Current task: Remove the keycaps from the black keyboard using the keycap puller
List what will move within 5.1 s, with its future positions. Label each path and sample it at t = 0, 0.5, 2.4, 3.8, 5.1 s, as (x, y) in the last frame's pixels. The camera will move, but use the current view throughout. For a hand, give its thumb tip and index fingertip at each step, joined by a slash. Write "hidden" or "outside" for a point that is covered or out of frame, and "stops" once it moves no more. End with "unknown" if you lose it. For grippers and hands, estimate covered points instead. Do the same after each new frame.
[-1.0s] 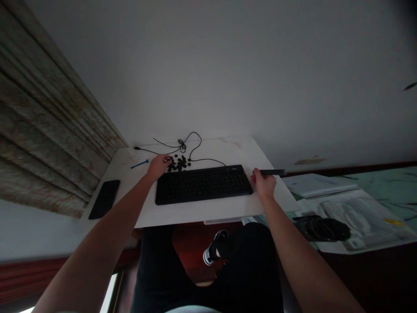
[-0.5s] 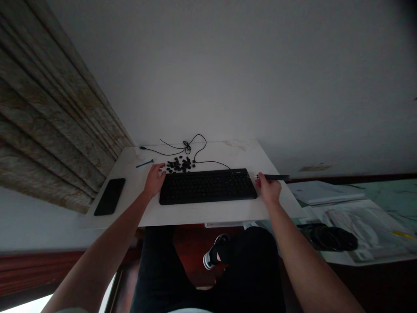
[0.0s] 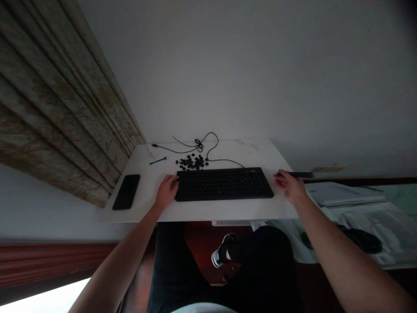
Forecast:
black keycap puller: (296, 175) (204, 164) hidden (189, 165) (191, 167)
right hand: (277, 171)/(279, 174) (190, 171)/(196, 176) unknown

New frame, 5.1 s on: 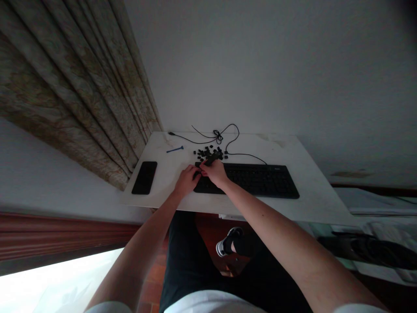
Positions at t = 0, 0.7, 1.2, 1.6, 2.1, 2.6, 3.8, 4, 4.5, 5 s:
black keycap puller: (211, 159) (205, 159) (220, 152) (233, 146) (248, 153) (225, 158) (206, 156) (204, 157) (208, 157) (210, 159)

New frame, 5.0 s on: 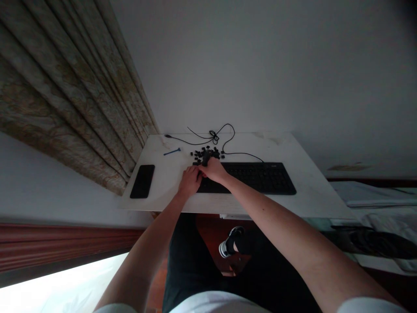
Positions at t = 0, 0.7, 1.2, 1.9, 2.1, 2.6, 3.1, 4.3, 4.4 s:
black keycap puller: (207, 159) (210, 134) (305, 162) (313, 176) (314, 175) (311, 171) (268, 156) (210, 158) (212, 158)
left hand: (200, 175)/(203, 171) (200, 173)/(202, 171) (193, 169)/(195, 166) (199, 157)/(201, 156) (200, 158)/(202, 154) (199, 173)/(204, 165) (205, 177)/(207, 169) (203, 175)/(205, 173) (204, 176)/(207, 173)
right hand: (199, 168)/(202, 173) (201, 149)/(204, 150) (280, 160)/(282, 163) (292, 168)/(290, 171) (292, 167)/(290, 171) (289, 166)/(289, 169) (248, 159)/(249, 160) (202, 169)/(205, 169) (204, 169)/(205, 169)

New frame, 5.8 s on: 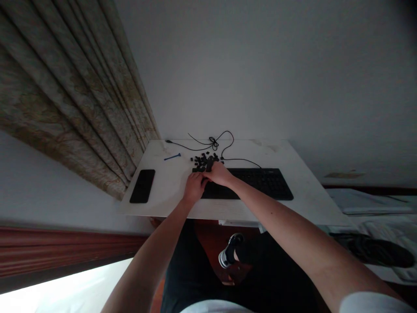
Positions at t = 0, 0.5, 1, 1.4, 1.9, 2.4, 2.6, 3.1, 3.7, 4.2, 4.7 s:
black keycap puller: (209, 165) (210, 146) (214, 161) (211, 164) (208, 163) (203, 161) (205, 161) (208, 164) (211, 163) (212, 163) (211, 155)
right hand: (204, 174)/(208, 178) (204, 161)/(208, 161) (205, 170)/(208, 171) (202, 175)/(206, 175) (201, 175)/(204, 174) (199, 174)/(201, 171) (200, 174)/(204, 173) (200, 175)/(204, 175) (204, 173)/(205, 174) (203, 175)/(205, 175) (201, 169)/(203, 170)

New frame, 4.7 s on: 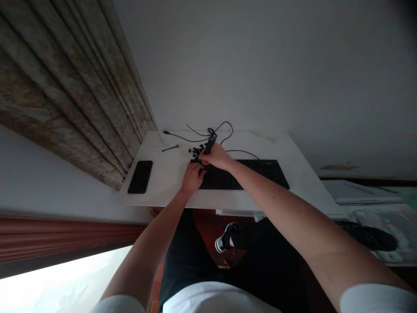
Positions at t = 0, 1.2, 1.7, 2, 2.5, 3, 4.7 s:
black keycap puller: (209, 145) (206, 156) (208, 156) (207, 157) (207, 157) (205, 150) hidden
left hand: (204, 172)/(206, 170) (202, 172)/(206, 168) (203, 171)/(206, 168) (203, 171)/(206, 165) (204, 170)/(205, 164) (204, 171)/(205, 168) (202, 143)/(202, 144)
right hand: (199, 160)/(201, 161) (201, 166)/(204, 167) (202, 165)/(204, 168) (202, 164)/(204, 169) (202, 163)/(205, 169) (201, 159)/(203, 162) unknown

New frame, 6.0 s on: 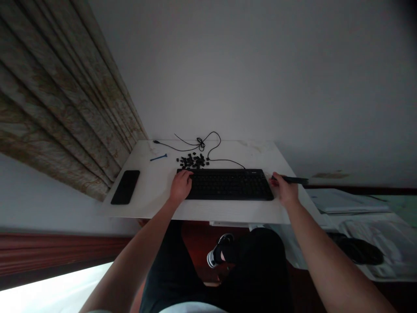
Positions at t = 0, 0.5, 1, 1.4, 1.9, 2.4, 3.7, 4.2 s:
black keycap puller: hidden (229, 168) (202, 163) (199, 164) stops

